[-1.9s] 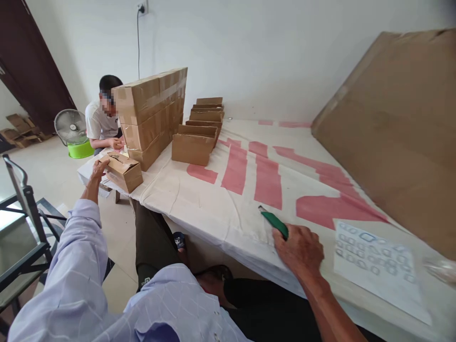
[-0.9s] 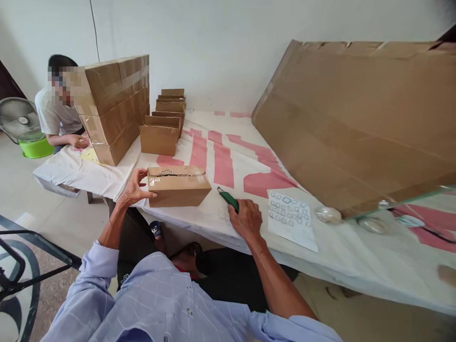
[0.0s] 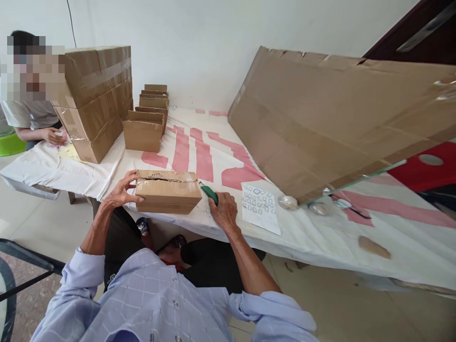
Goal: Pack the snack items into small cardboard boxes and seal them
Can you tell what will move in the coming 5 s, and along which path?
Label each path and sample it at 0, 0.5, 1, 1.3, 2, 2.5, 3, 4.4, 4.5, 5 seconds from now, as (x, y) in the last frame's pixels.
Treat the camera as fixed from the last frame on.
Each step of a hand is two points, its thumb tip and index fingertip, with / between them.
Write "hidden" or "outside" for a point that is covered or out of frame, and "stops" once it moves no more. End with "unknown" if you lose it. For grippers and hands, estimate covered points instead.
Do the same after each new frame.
small brown cardboard box: (167, 192) (168, 192) (168, 191) (169, 191) (178, 191) (179, 189) (179, 186) (140, 185) (140, 184) (165, 191)
green utility knife: (209, 193) (210, 194) (210, 193) (211, 194) (216, 194) (222, 195) stops
left hand: (143, 201)/(143, 183) (147, 197)/(147, 183) (146, 197)/(144, 186) (146, 196)/(143, 186) (165, 210)/(155, 166) (165, 214)/(156, 173) (176, 213)/(168, 169) (126, 202)/(124, 183) (126, 200)/(123, 183) (145, 198)/(137, 172)
right hand: (212, 199)/(212, 195) (212, 198)/(213, 193) (212, 198)/(212, 194) (212, 198)/(212, 193) (200, 183)/(197, 177) (213, 177)/(208, 175) (187, 185)/(181, 186) (196, 190)/(191, 186) (194, 191)/(187, 187) (199, 193)/(195, 186)

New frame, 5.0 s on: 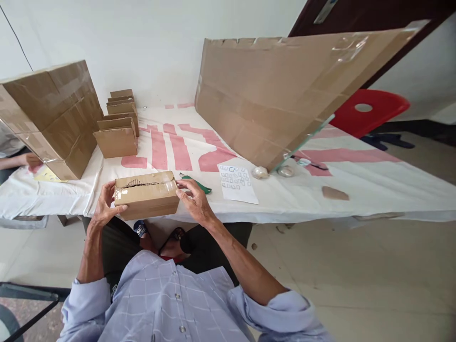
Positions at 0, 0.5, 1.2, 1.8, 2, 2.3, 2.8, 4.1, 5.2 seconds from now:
green utility knife: (198, 184) (194, 183) (190, 182) (176, 181) (175, 179) (168, 177) (205, 165) (188, 201) (188, 201)
left hand: (129, 207)/(118, 183) (130, 206)/(127, 191) (131, 206)/(129, 191) (132, 205)/(130, 191) (132, 206)/(130, 191) (131, 205)/(131, 191) (133, 204)/(128, 182) (134, 201)/(126, 175) (132, 196)/(127, 178)
right hand: (176, 190)/(173, 184) (174, 190)/(174, 184) (195, 191)/(194, 187) (175, 181)/(178, 186) (175, 181)/(178, 185) (167, 177)/(174, 178) (200, 162)/(204, 162) (174, 180)/(174, 181) (175, 177)/(170, 179)

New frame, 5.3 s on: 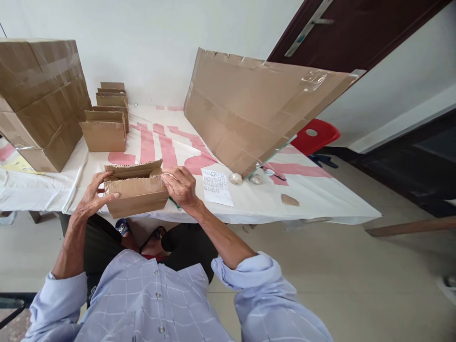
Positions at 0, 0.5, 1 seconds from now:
left hand: (119, 193)/(115, 174) (121, 188)/(116, 186) (120, 187)/(116, 188)

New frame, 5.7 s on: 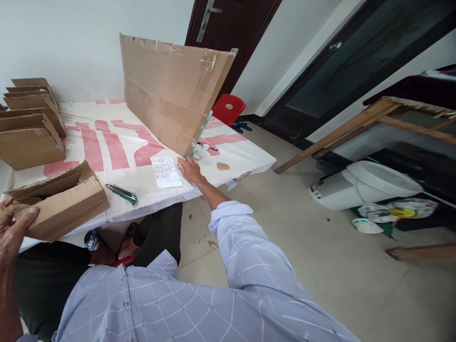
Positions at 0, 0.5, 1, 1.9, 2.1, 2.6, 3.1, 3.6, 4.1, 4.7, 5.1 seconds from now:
small brown cardboard box: hidden (64, 204) (65, 208) (60, 218) (61, 219) (62, 212) (55, 206) (61, 216) (68, 224) (68, 220) (61, 229)
crumpled ball of clear tape: hidden (188, 162) (189, 162) (182, 171) stops
right hand: (179, 165)/(178, 161) (180, 164)/(180, 164) (185, 164)/(184, 162) (99, 215)/(97, 221) (99, 227)/(98, 225) (81, 223)/(81, 215) (76, 222)/(86, 203) (94, 214)/(100, 197) (109, 197)/(111, 192) (90, 195)/(90, 182) (87, 207)/(87, 197)

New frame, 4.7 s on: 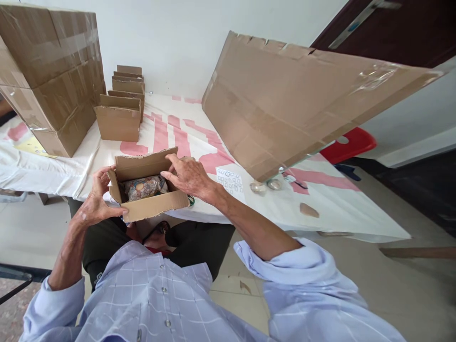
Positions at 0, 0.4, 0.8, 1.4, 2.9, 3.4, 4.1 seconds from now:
small brown cardboard box: (148, 186) (147, 191) (146, 192) (150, 193) (118, 155) (135, 144) (135, 144)
colorful snack bag: (145, 187) (145, 187) (142, 190) (142, 191) (169, 154) (157, 191) (179, 179)
left hand: (129, 217)/(113, 168) (130, 217)/(115, 169) (131, 216)/(116, 168) (127, 220)/(111, 164) (112, 174)/(96, 142) (144, 189)/(144, 184) (140, 165)/(140, 174)
right hand: (162, 173)/(164, 161) (155, 182)/(155, 174) (156, 195)/(147, 182) (157, 189)/(148, 183) (182, 160)/(181, 156) (171, 190)/(163, 182) (185, 179)/(184, 176)

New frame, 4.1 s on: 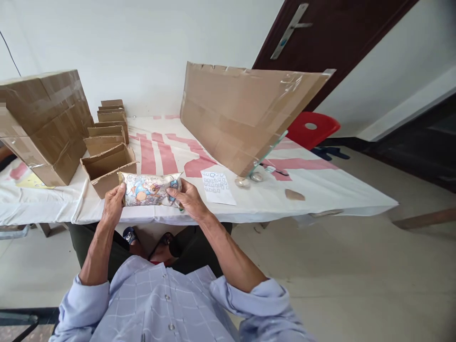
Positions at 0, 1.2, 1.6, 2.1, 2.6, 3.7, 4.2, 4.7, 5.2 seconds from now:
small brown cardboard box: (109, 168) (109, 168) (109, 168) (109, 168) (109, 168) (121, 186) (123, 190) (123, 196) (117, 178)
colorful snack bag: (150, 189) (148, 190) (151, 192) (150, 163) (154, 180) (166, 160) (113, 165) (109, 164) (105, 159)
left hand: (126, 183)/(130, 191) (132, 185)/(134, 191) (134, 185)/(134, 193) (121, 160)/(124, 167) (126, 172)/(129, 184) (111, 217)/(102, 180) (111, 227)/(99, 190) (108, 234)/(93, 195) (108, 212)/(94, 181)
right hand: (166, 189)/(168, 186) (163, 187)/(165, 188) (163, 188)/(165, 191) (177, 161)/(173, 161) (171, 178)/(171, 179) (174, 158)/(179, 161) (122, 160)/(128, 159) (111, 175)/(109, 171) (122, 164)/(122, 164)

